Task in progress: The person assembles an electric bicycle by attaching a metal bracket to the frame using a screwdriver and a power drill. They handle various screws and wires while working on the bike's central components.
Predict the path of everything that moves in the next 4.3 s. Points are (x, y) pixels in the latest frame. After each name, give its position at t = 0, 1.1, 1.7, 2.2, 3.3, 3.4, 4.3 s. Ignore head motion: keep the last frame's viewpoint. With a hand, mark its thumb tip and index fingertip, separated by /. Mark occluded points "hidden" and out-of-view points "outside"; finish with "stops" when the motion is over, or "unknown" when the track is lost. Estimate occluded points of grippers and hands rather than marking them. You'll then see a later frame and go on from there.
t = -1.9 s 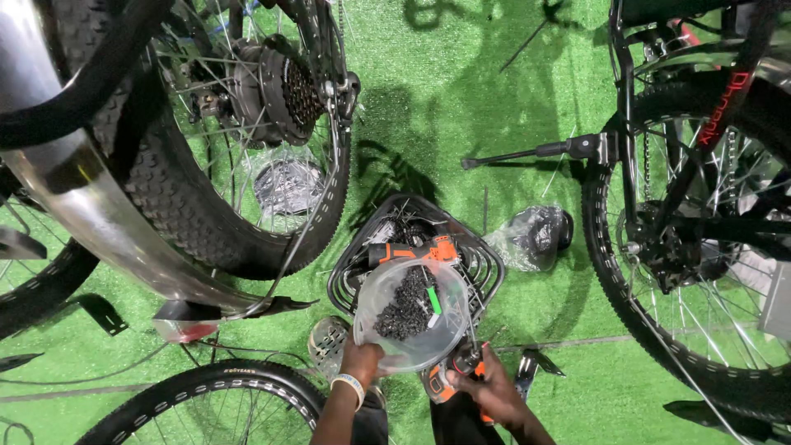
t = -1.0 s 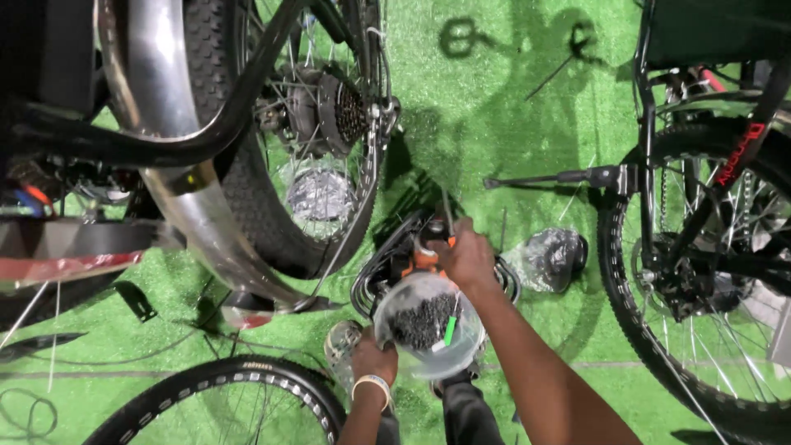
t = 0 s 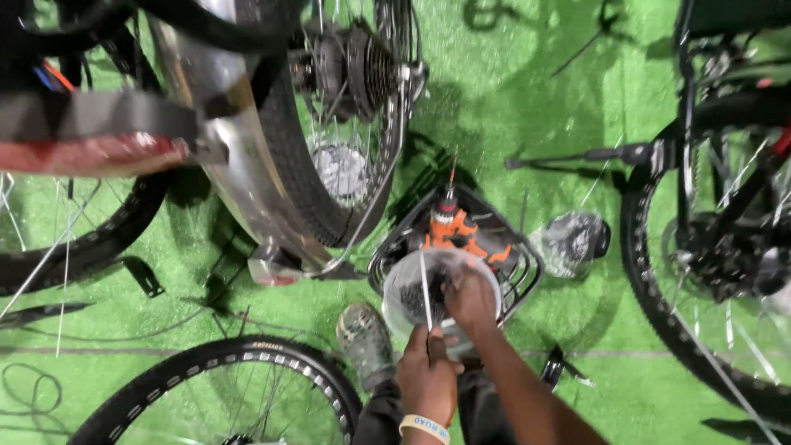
orange-handled screwdriver: (433, 340) (411, 344) (413, 348) (413, 334) hidden hidden hidden
left hand: (435, 335)/(449, 338) (416, 337)/(429, 347) (424, 344)/(433, 346) (418, 330)/(434, 334) unknown
right hand: (445, 283)/(447, 274) (456, 295)/(454, 284) (448, 284)/(451, 292) (436, 281)/(445, 288) unknown

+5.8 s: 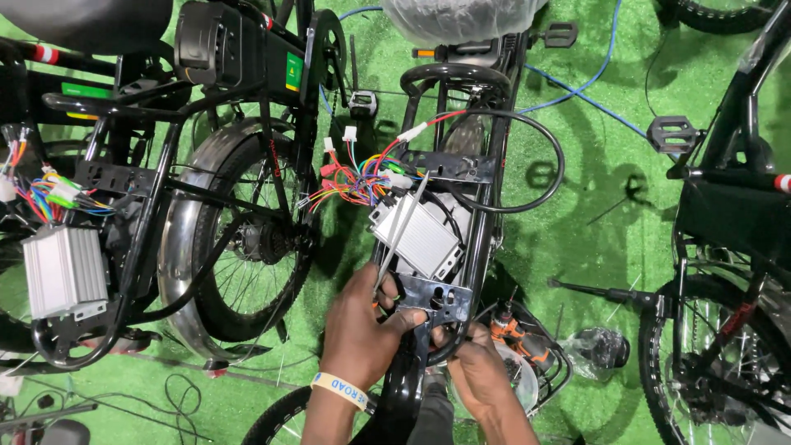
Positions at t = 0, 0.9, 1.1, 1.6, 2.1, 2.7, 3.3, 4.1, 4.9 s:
left hand: (417, 316)/(389, 301) (419, 317)/(387, 301) (419, 317)/(387, 301) (420, 318)/(386, 301) (418, 316)/(388, 299) (420, 317)/(388, 301) (420, 317)/(389, 300) (420, 317)/(390, 299) (372, 293)/(386, 288)
right hand: (434, 334)/(445, 326) (433, 331)/(434, 317) (434, 332)/(431, 316) (434, 329)/(435, 314) (436, 329)/(435, 309) (436, 330)/(435, 312) (438, 335)/(433, 322) (436, 336)/(431, 324) (504, 331)/(515, 326)

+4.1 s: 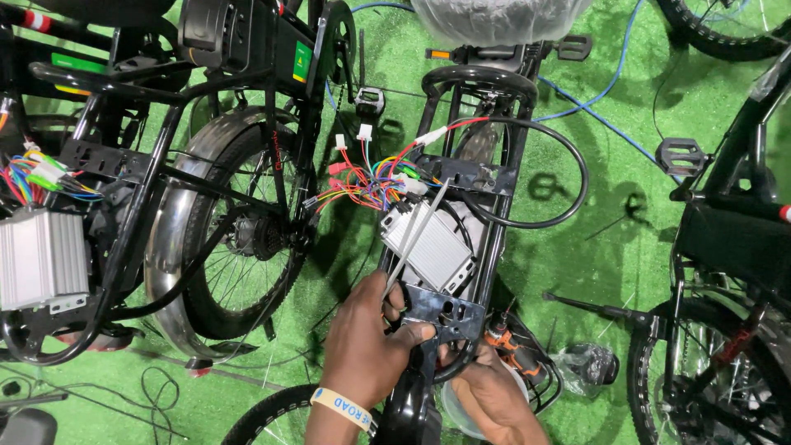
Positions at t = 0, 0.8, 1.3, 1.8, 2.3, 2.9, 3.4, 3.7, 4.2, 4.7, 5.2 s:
orange-handled screwdriver: (383, 298) (370, 303) (303, 393) (426, 365) (542, 297) (733, 396) outside (768, 421) (743, 436) outside outside
black metal bracket arm: (413, 393) (403, 396) (390, 425) stops
left hand: (426, 332)/(395, 311) (380, 306)/(394, 302) (346, 404)/(358, 358) (258, 330)/(302, 340) (457, 387)/(459, 369) (468, 383)/(486, 366) (409, 403)/(458, 409) outside/(568, 424) outside outside outside
right hand: (439, 352)/(434, 338) (515, 354)/(526, 348) (401, 370)/(403, 317) (441, 402)/(437, 331) (465, 341)/(505, 280) (664, 393)/(691, 358) outside (785, 419)/(725, 380) (741, 415)/(691, 383) outside/(743, 391) outside/(675, 443)

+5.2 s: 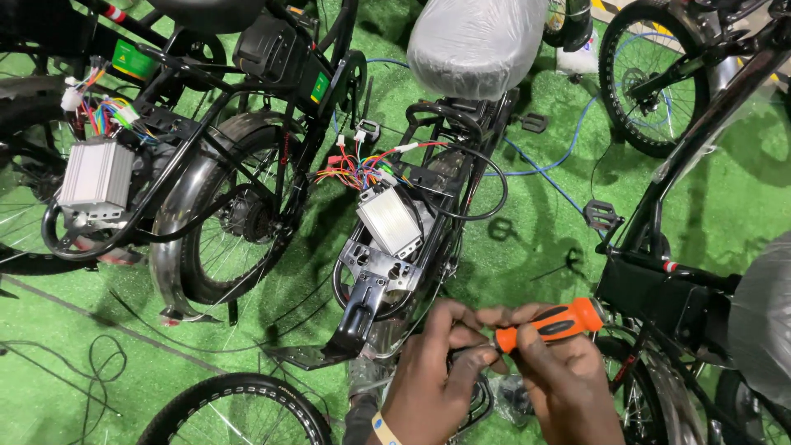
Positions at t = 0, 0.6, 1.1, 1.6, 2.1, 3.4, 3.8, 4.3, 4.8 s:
orange-handled screwdriver: (534, 330) (575, 335) (542, 281) (416, 234) (401, 232) (363, 250) (363, 258) (363, 268) hidden
left hand: (488, 352)/(480, 327) (451, 355)/(459, 347) (410, 322)/(383, 295) (399, 308)/(393, 303) (397, 295)/(393, 292) (397, 297)/(387, 291) (394, 287)/(393, 294) (384, 289)/(394, 295) (384, 289)/(394, 296)
right hand: (526, 333)/(515, 321) (579, 328)/(617, 310) (531, 278)/(562, 258) (400, 237)/(418, 212) (384, 239)/(397, 219) (330, 251)/(369, 234) (333, 278)/(360, 242) (388, 263)/(364, 255) (323, 274)/(376, 252)

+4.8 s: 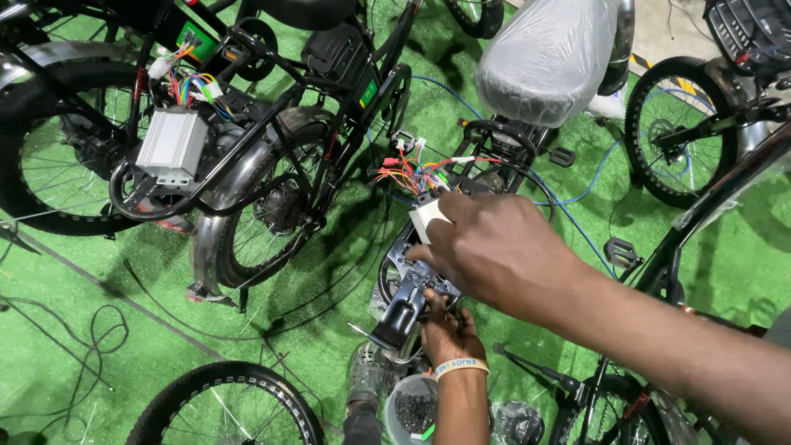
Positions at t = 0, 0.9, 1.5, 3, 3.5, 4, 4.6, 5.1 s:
orange-handled screwdriver: hidden hidden hidden (467, 295) (464, 283) (488, 222) (441, 216) hidden
left hand: (429, 289)/(434, 297) (430, 289)/(437, 299) (435, 302)/(427, 297) (401, 274)/(398, 275) (401, 280)/(396, 272) (411, 291)/(399, 275) stops
right hand: (410, 257)/(460, 244) (421, 223)/(459, 223) (416, 270)/(412, 226) (474, 289)/(472, 289) (467, 286)/(469, 277) (473, 232)/(488, 209) (421, 223)/(432, 207) (380, 234)/(421, 209)

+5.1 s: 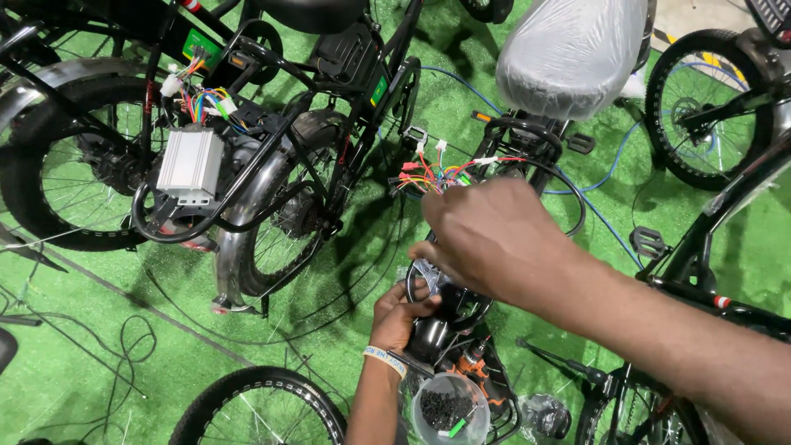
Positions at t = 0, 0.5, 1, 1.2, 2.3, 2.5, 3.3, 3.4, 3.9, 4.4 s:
left hand: (438, 304)/(423, 286) (436, 309)/(424, 284) (443, 307)/(427, 281) (438, 303)/(427, 283) (426, 282)/(431, 286) (428, 286)/(429, 285) (427, 282)/(434, 290) (428, 288)/(431, 291) (435, 283)/(426, 289) (510, 196)/(534, 184)
right hand: (413, 256)/(455, 228) (437, 249)/(435, 234) (437, 257)/(440, 240) (449, 267)/(451, 270) (412, 266)/(424, 251) (404, 272)/(410, 244) (403, 267)/(420, 250) (408, 244)/(417, 242) (454, 217)/(455, 221) (535, 247)/(521, 249)

